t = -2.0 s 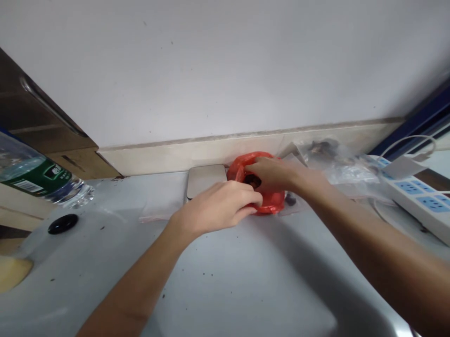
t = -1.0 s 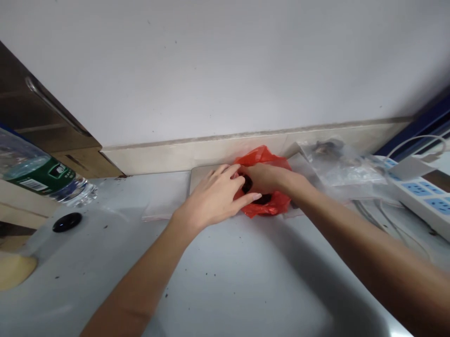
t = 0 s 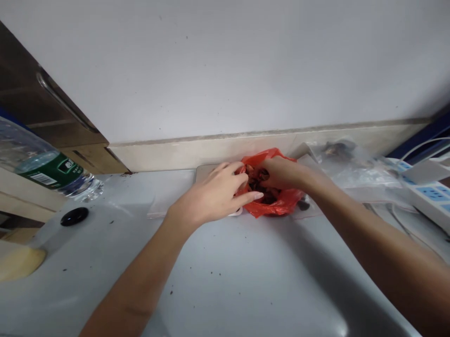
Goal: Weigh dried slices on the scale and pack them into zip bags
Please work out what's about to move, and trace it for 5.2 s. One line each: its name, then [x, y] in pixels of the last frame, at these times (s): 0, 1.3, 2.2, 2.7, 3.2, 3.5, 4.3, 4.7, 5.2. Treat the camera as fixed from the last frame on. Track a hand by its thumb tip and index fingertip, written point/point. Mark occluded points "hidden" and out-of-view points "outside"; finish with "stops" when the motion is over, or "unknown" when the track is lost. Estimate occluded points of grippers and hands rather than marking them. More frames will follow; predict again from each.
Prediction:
clear zip bag: [169, 193] [169, 193] [169, 193] [169, 193] [169, 193] [169, 193] [169, 193] [171, 198] [175, 182]
bunch of dried slices: [263, 174] [208, 180] stops
left hand: [262, 191]/[241, 201] [198, 199]/[193, 198] [206, 206]/[210, 201] [203, 188]/[207, 195] [212, 205]/[216, 213] [215, 181]/[220, 186] [176, 215]/[176, 200] [169, 212]/[178, 205] [177, 186]/[185, 165]
right hand: [264, 179]/[263, 186] [210, 185]/[205, 176] [254, 187]/[254, 184] [262, 185]/[259, 187] [264, 179]/[262, 178] [251, 172]/[257, 176] [262, 171]/[256, 172] [256, 185]/[243, 181] [217, 165]/[209, 168]

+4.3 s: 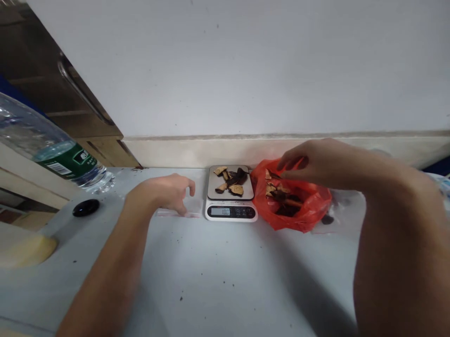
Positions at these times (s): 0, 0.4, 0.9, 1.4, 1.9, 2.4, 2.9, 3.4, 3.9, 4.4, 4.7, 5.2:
clear zip bag: [183, 198] [186, 198] [193, 183] [203, 178] [217, 171] [197, 174] [198, 179] [197, 185] [197, 186] [197, 187] [194, 186] [194, 188]
bunch of dried slices: [231, 181] [231, 181] [231, 181] [231, 181] [231, 181] [231, 181] [227, 178] [229, 181] [230, 181] [231, 183] [232, 180] [176, 208]
tan dried slice: [236, 189] [236, 189] [236, 189] [236, 189] [236, 189] [236, 189] [238, 193] [240, 197] [240, 231] stops
left hand: [187, 216]/[187, 200] [180, 211]/[190, 205] [192, 186]/[201, 164] [202, 172]/[191, 148] [235, 197]/[230, 134] [214, 183]/[208, 152] [211, 189]/[204, 156] [210, 196]/[206, 164] [211, 197]/[210, 168] [214, 199]/[212, 172] [209, 195]/[202, 168] [212, 196]/[209, 167]
right hand: [284, 177]/[277, 177] [275, 191]/[260, 185] [237, 167]/[227, 170] [229, 173]/[226, 167] [217, 186]/[207, 160] [225, 175]/[229, 155] [225, 188]/[224, 187] [235, 180]/[224, 182] [237, 179]/[226, 185] [237, 178]/[226, 180] [238, 172]/[228, 173] [232, 170]/[226, 165]

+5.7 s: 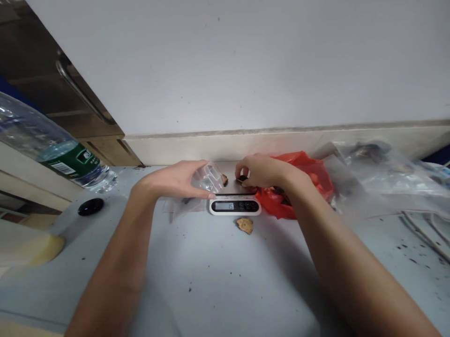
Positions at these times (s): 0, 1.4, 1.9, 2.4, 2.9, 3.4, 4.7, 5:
clear zip bag: [198, 186] [192, 189] [192, 188] [191, 189] [214, 184] [232, 178] [238, 181] [240, 182]
bunch of dried slices: [186, 200] [181, 204] [180, 202] [179, 204] [210, 207] [236, 192] [245, 190] [244, 192]
left hand: [217, 195]/[212, 170] [209, 202]/[207, 176] [209, 197]/[204, 174] [207, 199]/[203, 178] [221, 193]/[226, 154] [223, 180]/[228, 157] [229, 156]/[225, 166] [230, 160]/[226, 171]
right hand: [253, 186]/[237, 184] [254, 225]/[246, 223] [216, 172]/[213, 173] [235, 179]/[222, 183] [237, 169]/[231, 170] [240, 155]/[260, 156] [235, 163]/[248, 170] [237, 161]/[245, 169]

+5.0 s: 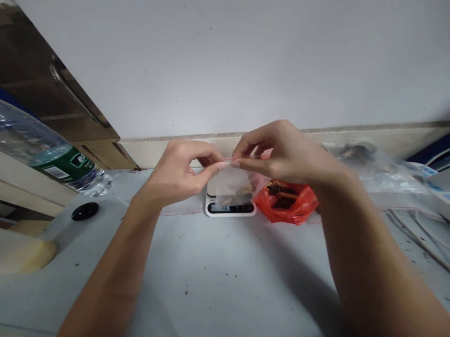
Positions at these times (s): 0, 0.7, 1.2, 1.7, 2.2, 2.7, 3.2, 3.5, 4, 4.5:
clear zip bag: [233, 183] [232, 183] [231, 182] [204, 170] [232, 181] [313, 188] [392, 159] [377, 174] stops
bunch of dried slices: [238, 194] [231, 198] [229, 197] [208, 188] [232, 190] hidden hidden hidden [368, 162] [368, 162]
left hand: [224, 162]/[219, 173] [220, 163]/[212, 174] [207, 159]/[200, 168] [183, 145]/[178, 155] [225, 160]/[222, 170] [318, 163]/[333, 181] [330, 189]/[325, 193] [321, 193]/[318, 201] [319, 177]/[368, 197] [371, 248]/[431, 282]
right hand: [231, 163]/[238, 171] [229, 165]/[240, 171] [249, 163]/[253, 168] [272, 159]/[274, 162] [228, 170]/[260, 180] [284, 192]/[284, 195] [399, 161]/[367, 142] [367, 158]/[342, 147] [227, 120]/[232, 143] [194, 126]/[218, 148]

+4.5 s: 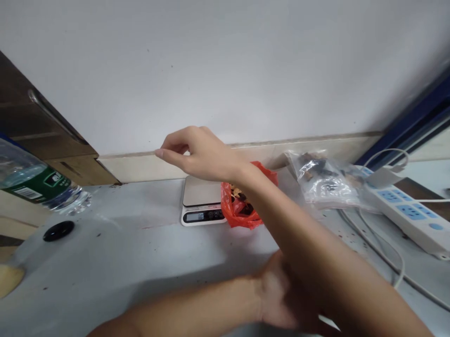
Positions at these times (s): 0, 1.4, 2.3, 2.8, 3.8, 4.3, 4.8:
bunch of dried slices: hidden hidden hidden hidden hidden [243, 195] [249, 187]
left hand: [315, 243]/[350, 267] [230, 200]/[220, 213] [231, 200]/[212, 212] [230, 202]/[212, 213] [228, 204]/[213, 213] [229, 204]/[212, 214] [215, 192]/[220, 191]
right hand: [154, 150]/[175, 167] [247, 208]/[233, 198] [243, 210]/[232, 199] [238, 203]/[231, 201] unknown

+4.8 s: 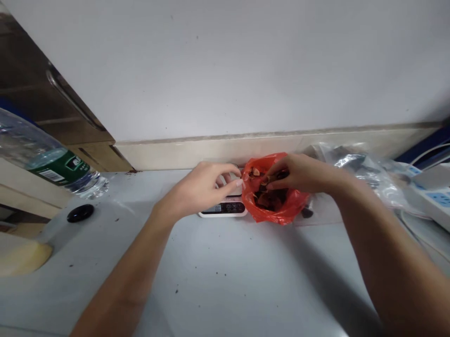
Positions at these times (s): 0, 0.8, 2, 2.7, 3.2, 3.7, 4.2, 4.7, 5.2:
clear zip bag: [177, 195] [177, 195] [177, 195] [172, 201] [194, 182] [195, 175] [189, 169] [191, 181] [196, 184]
bunch of dried slices: [271, 180] [215, 175] [221, 180] [221, 180] [221, 180] [221, 180] [221, 180] [218, 177] [221, 178]
left hand: [238, 183]/[241, 182] [186, 189]/[186, 180] [200, 196]/[199, 197] [172, 210]/[181, 207] [198, 170]/[185, 160] [201, 164]/[190, 152] [203, 183]/[198, 152] [198, 197]/[195, 166] [202, 198]/[201, 169]
right hand: [270, 185]/[267, 190] [218, 180]/[209, 186] [263, 191]/[269, 190] [238, 169]/[238, 171] [201, 173]/[212, 163] [212, 174]/[209, 179] [215, 155]/[216, 149] [225, 189]/[222, 186] [230, 180]/[222, 180]

